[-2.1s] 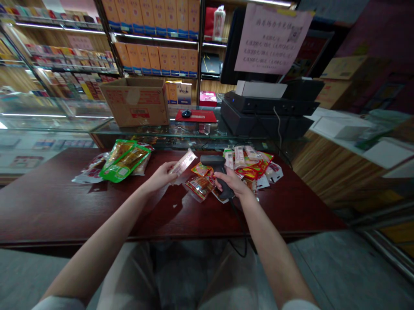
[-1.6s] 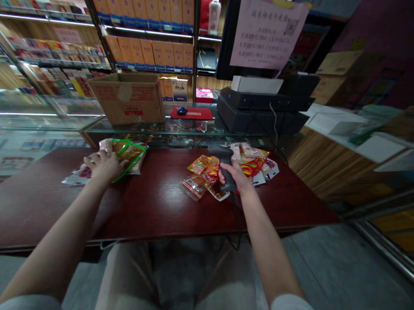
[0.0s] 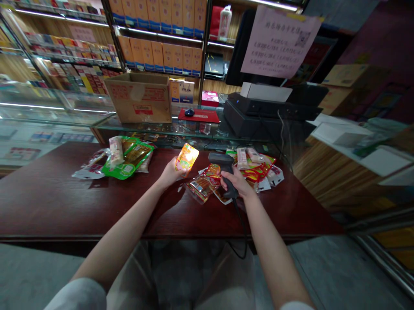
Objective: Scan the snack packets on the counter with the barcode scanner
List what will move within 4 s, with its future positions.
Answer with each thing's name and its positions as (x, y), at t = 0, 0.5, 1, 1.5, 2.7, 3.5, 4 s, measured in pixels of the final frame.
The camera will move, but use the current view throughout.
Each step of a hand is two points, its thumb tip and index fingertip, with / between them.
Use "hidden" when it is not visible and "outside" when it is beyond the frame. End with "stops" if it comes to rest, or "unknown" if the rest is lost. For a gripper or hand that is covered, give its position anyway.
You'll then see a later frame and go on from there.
black barcode scanner: (226, 173) (230, 169) (231, 169) (230, 171) (229, 171) (233, 167) (228, 169)
small orange-red snack packet: (187, 158) (133, 148) (124, 153) stops
clear and red spicy strip packet: (201, 187) (201, 187) (204, 186) (184, 147) (130, 146) (147, 161) (147, 161)
small orange-red snack packet: (214, 172) (214, 172) (214, 172) (214, 172) (214, 172) (189, 155) (180, 154)
left hand: (188, 170)/(185, 161) (145, 153)/(133, 147) (203, 190)/(198, 180) (183, 164)/(175, 148) (151, 157)/(142, 149) (189, 163)/(184, 158) (180, 164)/(184, 164)
right hand: (220, 172)/(223, 171) (226, 168)/(226, 170) (226, 168)/(226, 170) (224, 170)/(225, 170) (224, 170)/(225, 171) (228, 167)/(226, 169) (223, 170)/(222, 171)

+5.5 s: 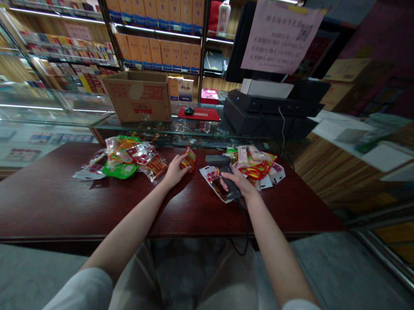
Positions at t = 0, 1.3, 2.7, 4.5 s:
black barcode scanner: (226, 173) (241, 163) (264, 171) (268, 153)
small orange-red snack packet: (188, 160) (130, 150) (135, 149) (135, 149)
white wrapped snack bar: (226, 172) (226, 172) (221, 176) (155, 143)
left hand: (190, 166)/(189, 156) (148, 155)/(141, 145) (220, 189)/(222, 172) (168, 151)/(161, 141)
right hand: (221, 174)/(221, 170) (236, 162)/(237, 163) (258, 168)/(256, 167) (264, 150)/(258, 151)

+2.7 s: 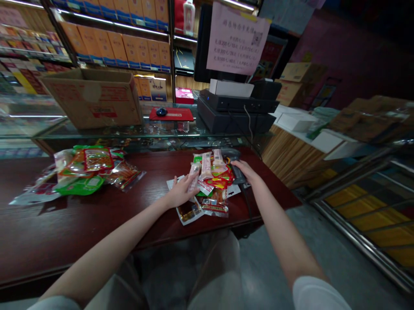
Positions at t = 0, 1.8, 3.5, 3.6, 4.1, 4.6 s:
black barcode scanner: (235, 165) (236, 148) (234, 148) (237, 151) (240, 157) (200, 162)
white wrapped snack bar: (193, 177) (121, 150) hidden hidden (152, 162) (152, 162)
white wrapped snack bar: (206, 165) (206, 165) (119, 145) (126, 162) stops
white wrapped snack bar: (218, 158) (218, 158) (218, 158) (218, 158) (217, 151) (164, 148)
left hand: (197, 188)/(198, 172) (138, 157)/(129, 148) (133, 154)/(125, 145) (161, 155)/(155, 147) (209, 162)/(206, 158) (162, 161)/(160, 150)
right hand: (230, 163)/(229, 163) (233, 146)/(229, 147) (231, 147)/(227, 148) (233, 149)/(230, 151) (235, 152)/(232, 155) (194, 161)/(195, 159)

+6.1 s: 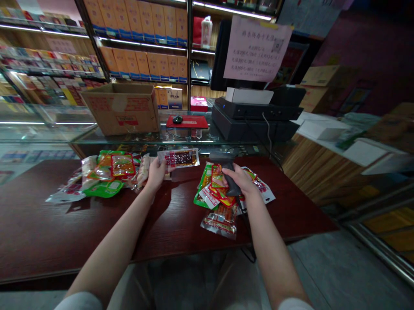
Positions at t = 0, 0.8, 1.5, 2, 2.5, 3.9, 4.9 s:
black barcode scanner: (228, 174) (242, 167) (241, 172) (227, 174) (223, 178) (238, 176) (223, 180)
white-edged dark snack packet: (179, 158) (143, 160) (147, 163) (147, 163) (147, 163) hidden hidden
green snack pouch: (204, 183) (204, 183) (204, 181) (179, 160) hidden (155, 169) (155, 169)
small orange-red snack packet: (219, 177) (219, 177) (219, 177) (219, 177) (219, 177) (211, 185) (186, 166)
left hand: (167, 159)/(167, 158) (161, 168)/(156, 164) (203, 178)/(197, 177) (175, 156)/(171, 159) unknown
right hand: (221, 169)/(225, 169) (238, 163)/(235, 165) (235, 165)/(234, 167) (222, 174)/(222, 174) (217, 177)/(218, 175) (231, 169)/(233, 169) (219, 180)/(220, 177)

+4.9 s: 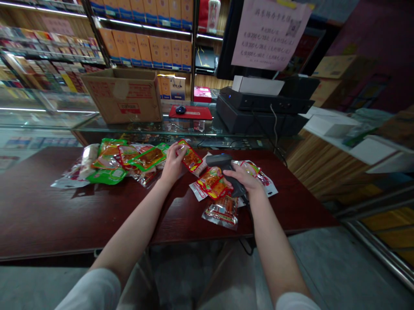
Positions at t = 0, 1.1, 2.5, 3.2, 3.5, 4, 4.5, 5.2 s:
black barcode scanner: (227, 172) (248, 164) (241, 165) (243, 163) (227, 169) (225, 171) (232, 168) (251, 161)
small orange-red snack packet: (190, 156) (138, 154) (138, 154) (138, 154) (138, 154) (138, 154) hidden hidden
white wrapped snack bar: (201, 166) (206, 162) (145, 143) (143, 149) stops
small orange-red snack packet: (210, 179) (210, 179) (210, 179) (198, 166) (186, 153) (188, 153) (147, 147) (153, 151)
small orange-red snack packet: (219, 188) (219, 188) (219, 188) (219, 188) (219, 188) (219, 188) (219, 188) (205, 169)
left hand: (181, 155)/(188, 149) (199, 169)/(192, 166) (155, 151)/(148, 140) (194, 169)/(190, 165) (184, 158)/(182, 146) (182, 152)/(185, 146) (158, 155)/(145, 141) (196, 168)/(194, 166)
right hand: (223, 172)/(223, 169) (242, 159)/(241, 161) (235, 161)/(236, 161) (237, 161)/(238, 161) (223, 169)/(225, 167) (220, 171)/(221, 169) (226, 166)/(228, 164) (247, 156)/(244, 159)

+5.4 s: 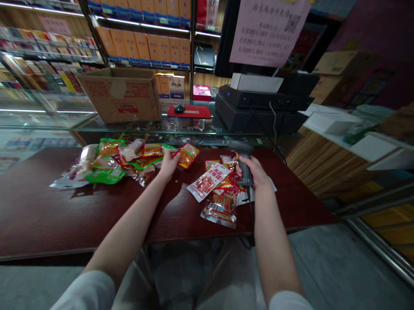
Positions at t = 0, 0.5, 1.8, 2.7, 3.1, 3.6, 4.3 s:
black barcode scanner: (244, 161) (221, 170) (225, 168) (235, 164) (249, 161) (226, 167) (221, 170)
small orange-red snack packet: (187, 156) (181, 150) (173, 152) (149, 149) (146, 154) stops
white and red snack packet: (208, 182) (208, 182) (208, 182) (208, 182) (210, 176) (176, 151) (173, 150)
left hand: (180, 154)/(178, 152) (177, 155)/(175, 147) (165, 148)/(168, 147) (165, 152)/(163, 148) (210, 189)/(204, 175) (167, 144)/(184, 150) (172, 145)/(180, 150)
right hand: (238, 158)/(238, 159) (216, 171)/(215, 168) (221, 171)/(219, 167) (232, 165)/(231, 163) (244, 156)/(242, 159) (220, 166)/(222, 165) (217, 172)/(217, 170)

